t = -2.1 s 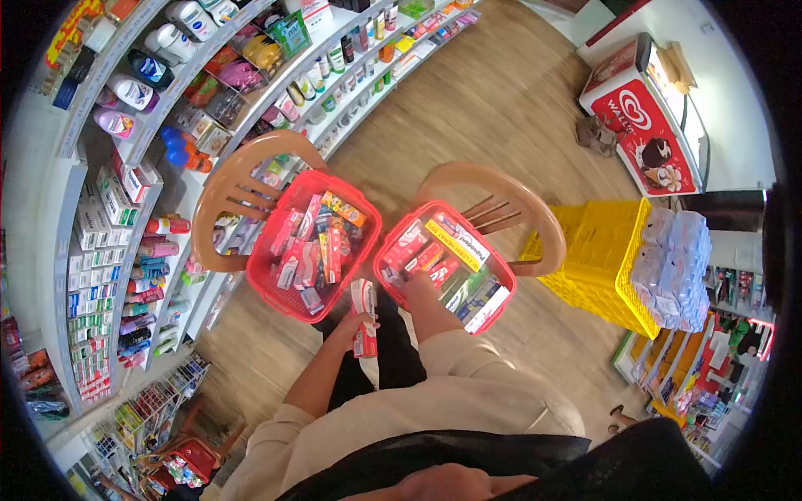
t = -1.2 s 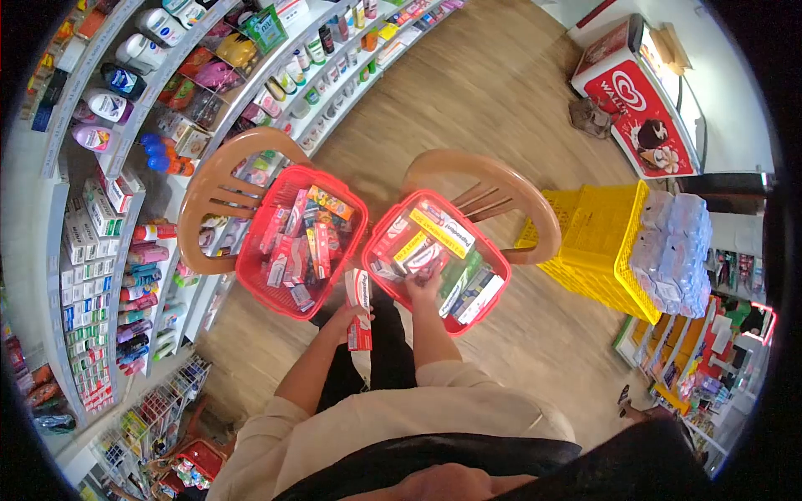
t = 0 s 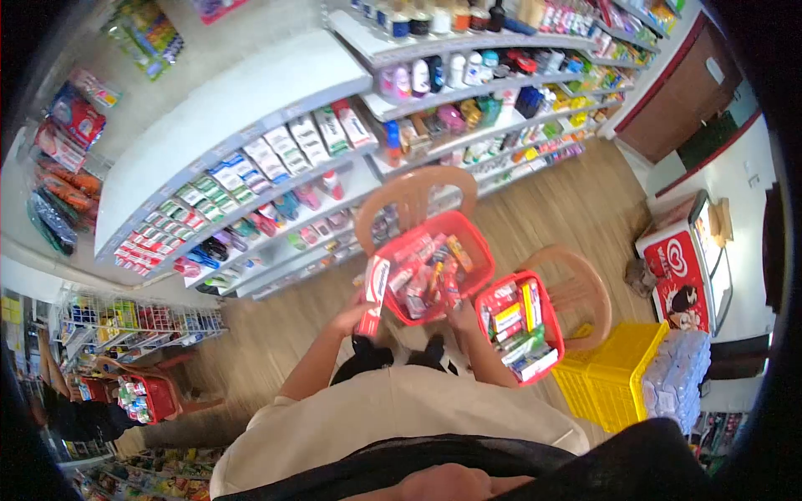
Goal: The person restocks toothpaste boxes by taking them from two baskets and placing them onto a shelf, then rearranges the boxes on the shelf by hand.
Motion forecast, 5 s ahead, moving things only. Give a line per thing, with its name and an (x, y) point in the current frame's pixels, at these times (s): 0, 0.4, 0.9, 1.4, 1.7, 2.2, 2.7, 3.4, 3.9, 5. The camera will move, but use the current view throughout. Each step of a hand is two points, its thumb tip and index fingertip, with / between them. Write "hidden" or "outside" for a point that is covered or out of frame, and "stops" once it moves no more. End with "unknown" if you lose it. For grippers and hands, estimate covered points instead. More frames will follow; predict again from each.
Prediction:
large red and white Pepsodent box: (373, 297) (315, 284) (302, 240) (362, 234) (370, 212) (337, 171) (348, 125) (340, 114) stops
red toothpaste box with portrait: (450, 287) (404, 260) (390, 204) (376, 234) (368, 252) (341, 236) (312, 270) (304, 267) (308, 257) (354, 193)
left hand: (378, 298)/(379, 289) (316, 288)/(326, 292) (298, 251)/(313, 241) (356, 201)/(363, 210) (332, 167)/(352, 176) (310, 197)/(339, 195) (282, 240)/(304, 243) (276, 240)/(297, 244) (278, 231)/(298, 233) (309, 186)/(323, 179)
right hand: (446, 305)/(457, 296) (397, 273)/(403, 263) (385, 216)/(388, 194) (387, 256)/(379, 241) (390, 242)/(375, 236) (357, 212)/(354, 201) (366, 143)/(366, 141) (352, 137)/(363, 118) (346, 135)/(353, 114) (375, 203)/(380, 183)

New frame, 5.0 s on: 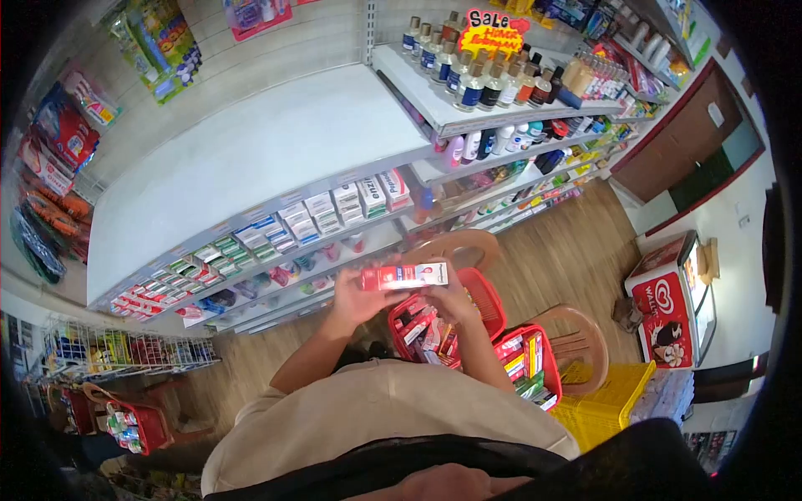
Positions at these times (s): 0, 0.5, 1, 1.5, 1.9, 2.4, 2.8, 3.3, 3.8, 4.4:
red toothpaste box with portrait: (405, 276) (411, 284) (400, 305) (416, 193) (398, 184) (393, 186) (395, 186) (397, 185) stops
left hand: (358, 267)/(376, 261) (390, 315)/(403, 300) (375, 309)/(390, 318) (338, 276)/(372, 289) (345, 307)/(364, 315) (342, 310)/(360, 319) (338, 310)/(355, 317) (344, 318)/(356, 319) (349, 326)/(360, 328) (355, 346)/(358, 352)
right hand: (424, 284)/(427, 261) (429, 282)/(423, 242) (429, 306)/(412, 272) (420, 208)/(431, 190) (389, 185)/(409, 173) (389, 191)/(401, 169) (389, 194)/(402, 174) (388, 194)/(404, 175) (387, 200)/(401, 176) (444, 304)/(467, 290)

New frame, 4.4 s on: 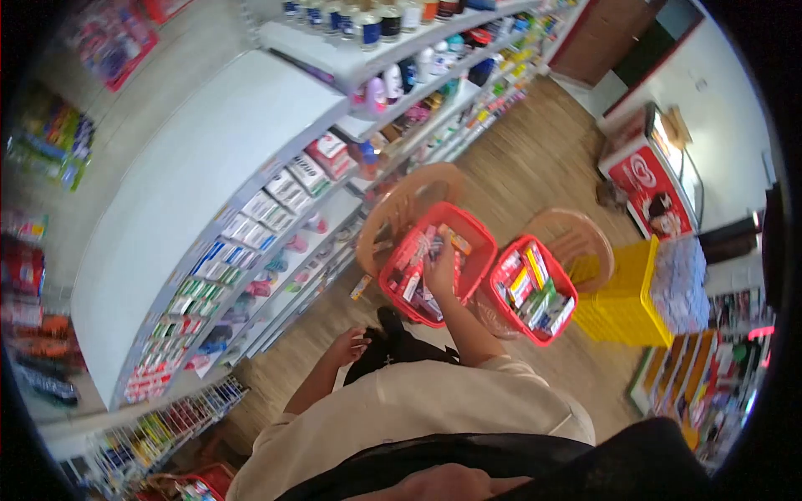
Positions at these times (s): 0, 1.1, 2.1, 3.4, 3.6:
pink and white Pepsodent box: hidden (415, 268) (415, 276) (455, 272) (455, 275)
left hand: (359, 325)/(364, 329) (415, 285)/(401, 275) (423, 284)/(405, 286) (460, 290)/(462, 286) (464, 296)/(463, 289)
right hand: (426, 251)/(444, 229) (464, 282)/(461, 274) (519, 283)/(512, 284) (504, 264)/(508, 262) (507, 260)/(507, 259)

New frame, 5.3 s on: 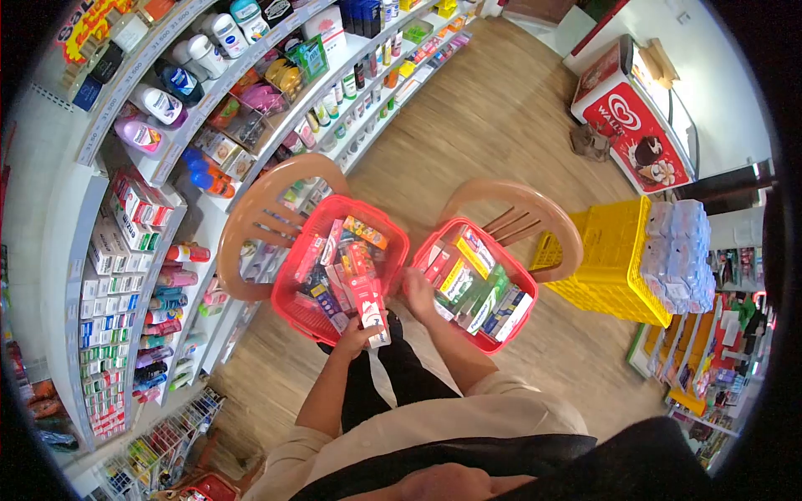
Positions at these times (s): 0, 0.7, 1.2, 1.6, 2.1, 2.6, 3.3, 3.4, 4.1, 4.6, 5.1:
pink and white Pepsodent box: hidden (433, 266) (436, 271) (341, 265) (162, 246) (176, 251) (190, 297) (196, 296) (193, 300) (136, 204) (118, 208)
pink and white Pepsodent box: (370, 311) (346, 332) (338, 326) (280, 360) (228, 371) (196, 351) (186, 366) (181, 370) (186, 364) (182, 374) (189, 369)
red and white Pepsodent box: hidden hidden hidden (290, 348) (238, 367) (204, 348) (194, 361) (189, 367) (194, 360) (189, 370) (196, 365)
left hand: (382, 326)/(383, 310) (359, 343)/(359, 334) (347, 338)/(350, 322) (295, 367)/(296, 348) (241, 378)/(241, 366) (205, 363)/(208, 349) (195, 373)/(198, 362) (189, 377)/(192, 364) (195, 371)/(197, 360) (189, 380)/(191, 368) (198, 376)/(201, 367)
right hand: (412, 269)/(405, 269) (439, 281)/(438, 268) (461, 262)/(462, 245) (355, 296)/(353, 260) (179, 266)/(176, 234) (180, 238)/(180, 225) (169, 256)/(164, 268) (176, 262)/(173, 267) (170, 288)/(167, 265) (136, 198)/(150, 189) (107, 212)/(124, 202)

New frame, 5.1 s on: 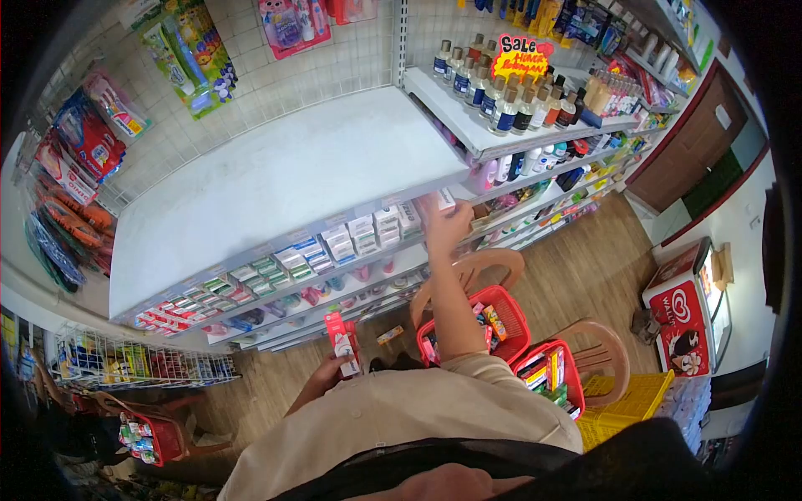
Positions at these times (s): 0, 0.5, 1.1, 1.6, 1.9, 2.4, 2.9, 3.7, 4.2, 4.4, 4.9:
pink and white Pepsodent box: (342, 344) (341, 340) (341, 337) (345, 338) (355, 334) (351, 333) (365, 328) (369, 335) (360, 323) (357, 326) (363, 332)
red and white Pepsodent box: (355, 344) (354, 340) (354, 337) (366, 336) (378, 335) (424, 324) (424, 336) (393, 346) (423, 334) (422, 333) (401, 336)
red and white Pepsodent box: hidden hidden hidden hidden hidden (374, 330) (379, 331) (396, 325) (406, 322) (405, 321) (387, 322)
left hand: (352, 355)/(355, 349) (351, 351)/(355, 346) (351, 347)/(356, 339) (350, 354)/(361, 342) (356, 354)/(371, 341) (352, 353)/(373, 336) (371, 337)/(386, 332) (373, 348)/(383, 336) (369, 338)/(376, 326) (364, 338)/(372, 323) (368, 343)/(379, 333)
right hand: (435, 192)/(453, 200) (426, 208)/(445, 190) (425, 202)/(442, 185) (414, 265)/(439, 250) (380, 316)/(381, 304) (434, 284)/(422, 288) (427, 298)/(425, 297) (388, 315)/(395, 299) (415, 303)/(413, 295) (414, 302)/(412, 294) (394, 303)/(394, 295)

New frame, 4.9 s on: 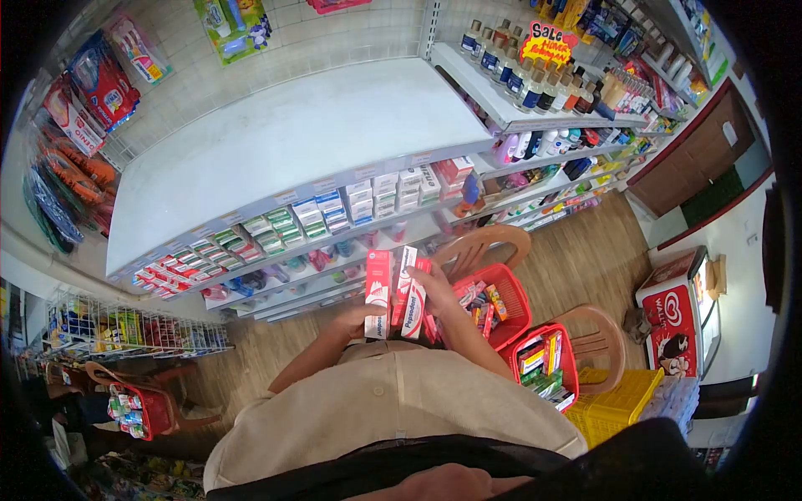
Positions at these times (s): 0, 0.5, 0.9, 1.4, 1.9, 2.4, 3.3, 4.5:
pink and white Pepsodent box: (377, 294) (368, 305) (358, 305) (364, 305) (365, 297) (376, 296) (371, 290) (380, 281)
red and white Pepsodent box: (416, 301) (425, 280) (422, 290) (439, 263) (452, 239) (466, 122) (450, 99) (460, 108)
red and white Pepsodent box: (402, 286) (390, 293) (380, 294) (386, 294) (391, 285) (402, 284) (395, 277) (417, 272)
left hand: (383, 306)/(393, 297) (373, 319)/(385, 306) (367, 322)/(377, 308) (368, 321)/(382, 305) (373, 316)/(383, 304) (384, 314)/(394, 301) (384, 307)/(392, 295) (394, 305)/(407, 293)
right hand: (411, 265)/(411, 258) (448, 240)/(438, 243) (444, 251)/(424, 259) (440, 261)/(443, 227) (453, 252)/(449, 233) (499, 139)/(493, 128) (460, 120)/(466, 104) (422, 270)/(431, 237)

